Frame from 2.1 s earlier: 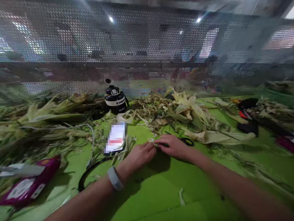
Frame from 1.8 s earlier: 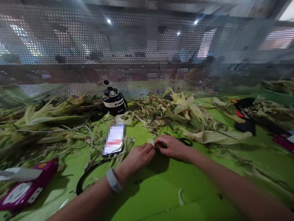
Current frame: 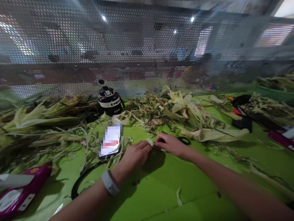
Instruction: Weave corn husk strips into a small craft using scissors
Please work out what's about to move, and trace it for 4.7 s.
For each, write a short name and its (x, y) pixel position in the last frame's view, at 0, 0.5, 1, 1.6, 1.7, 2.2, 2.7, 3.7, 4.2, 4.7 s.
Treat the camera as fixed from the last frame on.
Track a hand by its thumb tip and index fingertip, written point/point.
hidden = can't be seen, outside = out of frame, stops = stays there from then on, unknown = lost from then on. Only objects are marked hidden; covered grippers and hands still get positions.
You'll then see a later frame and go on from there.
small woven corn husk craft: (151, 143) (154, 144) (154, 144) (152, 145) (153, 146) (154, 152) (153, 143) (154, 148) stops
left hand: (149, 150)/(150, 153) (148, 150)/(151, 152) (149, 148)/(151, 151) (150, 143)/(148, 146) (152, 143)/(150, 147) (155, 149)/(151, 154) (154, 146)/(153, 147) (151, 151)/(152, 143) (154, 150)/(153, 147) (157, 150)/(155, 150)
right hand: (155, 144)/(156, 145) (163, 146)/(165, 146) (159, 149)/(162, 149) (155, 142)/(161, 146) (155, 142)/(161, 146) (153, 152)/(159, 157) (156, 143)/(160, 147) (156, 147)/(161, 151) (155, 150)/(159, 154) (154, 153)/(157, 156)

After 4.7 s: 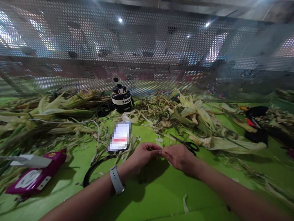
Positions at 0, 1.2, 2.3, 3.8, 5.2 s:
small woven corn husk craft: (161, 151) (163, 146) (163, 145) (162, 149) (164, 147)
left hand: (165, 152)/(162, 152) (157, 148)/(165, 146) (164, 150)/(163, 148) (161, 149)/(163, 153) (160, 148)/(159, 147)
right hand: (162, 154)/(164, 158) (165, 151)/(166, 155) (163, 144)/(166, 151) (161, 146)/(161, 149) (167, 136)/(170, 142)

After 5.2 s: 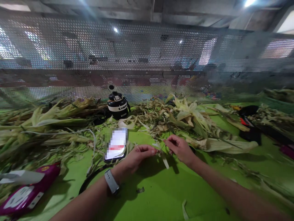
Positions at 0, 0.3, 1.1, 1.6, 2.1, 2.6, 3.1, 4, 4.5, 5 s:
small woven corn husk craft: (161, 152) (161, 155) (166, 159) (155, 146) (150, 139) (149, 137) (149, 137) (151, 138) (154, 142) (153, 141)
black-handled scissors: (186, 147) (186, 147) (186, 147) (186, 147) (178, 147) (178, 141) (169, 146) stops
left hand: (157, 153)/(156, 152) (159, 157)/(157, 159) (159, 169)/(167, 147) (157, 146)/(155, 149) (150, 140)/(149, 141) (148, 137)/(147, 137) (149, 138)/(147, 137) (151, 141)/(149, 139) (154, 144)/(154, 144) (154, 144)/(154, 143)
right hand: (163, 141)/(167, 146) (167, 137)/(171, 143) (175, 149)/(180, 151) (181, 126)/(182, 127) (192, 154)/(191, 152) (179, 149)/(182, 143) (171, 158)/(176, 150) (169, 154)/(174, 147) (169, 154)/(173, 146) (170, 153)/(177, 147)

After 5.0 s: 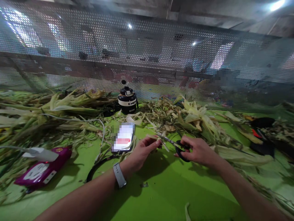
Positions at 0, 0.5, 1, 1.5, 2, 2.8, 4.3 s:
small woven corn husk craft: (161, 139) (158, 137) (159, 138) (159, 138) (157, 136) (155, 135) (151, 129)
black-handled scissors: (176, 145) (183, 145) (179, 147) (177, 148) (178, 146) (176, 150) (173, 147)
left hand: (161, 142)/(161, 142) (159, 138)/(158, 138) (159, 141)/(160, 139) (160, 142)/(159, 139) (157, 139)/(157, 138) (154, 137)/(157, 134) (152, 132)/(149, 130)
right hand: (176, 154)/(183, 150) (178, 153)/(186, 149) (176, 157)/(182, 153) (174, 160)/(180, 154) (176, 156)/(182, 152) (173, 161)/(178, 156) (173, 152)/(178, 157)

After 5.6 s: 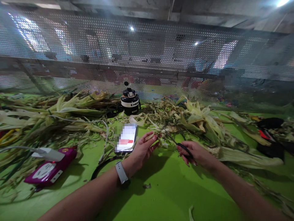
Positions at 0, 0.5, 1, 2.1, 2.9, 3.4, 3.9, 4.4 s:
black-handled scissors: (179, 145) (178, 145) (179, 145) (173, 157) (169, 160) (169, 159) (166, 159) (166, 159)
right hand: (176, 147)/(180, 155) (174, 148)/(180, 154) (175, 150)/(183, 154) (172, 164)/(179, 167) (163, 165)/(173, 170) (163, 164)/(172, 169) (163, 162)/(169, 170) (162, 163)/(169, 170)

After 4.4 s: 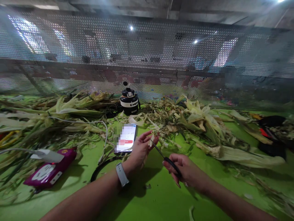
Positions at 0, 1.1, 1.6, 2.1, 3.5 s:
small woven corn husk craft: (153, 136) (158, 135) (170, 153) (173, 157) (169, 152)
black-handled scissors: (165, 159) (184, 146) (180, 146) (180, 146) hidden
left hand: (154, 139)/(150, 132) (158, 138)/(155, 136) (174, 159)/(170, 150) (172, 166)/(173, 146) (169, 148)/(168, 148)
right hand: (162, 163)/(169, 170) (190, 149)/(190, 146) (171, 152)/(171, 153) (172, 156)/(177, 161) (172, 149)/(169, 142)

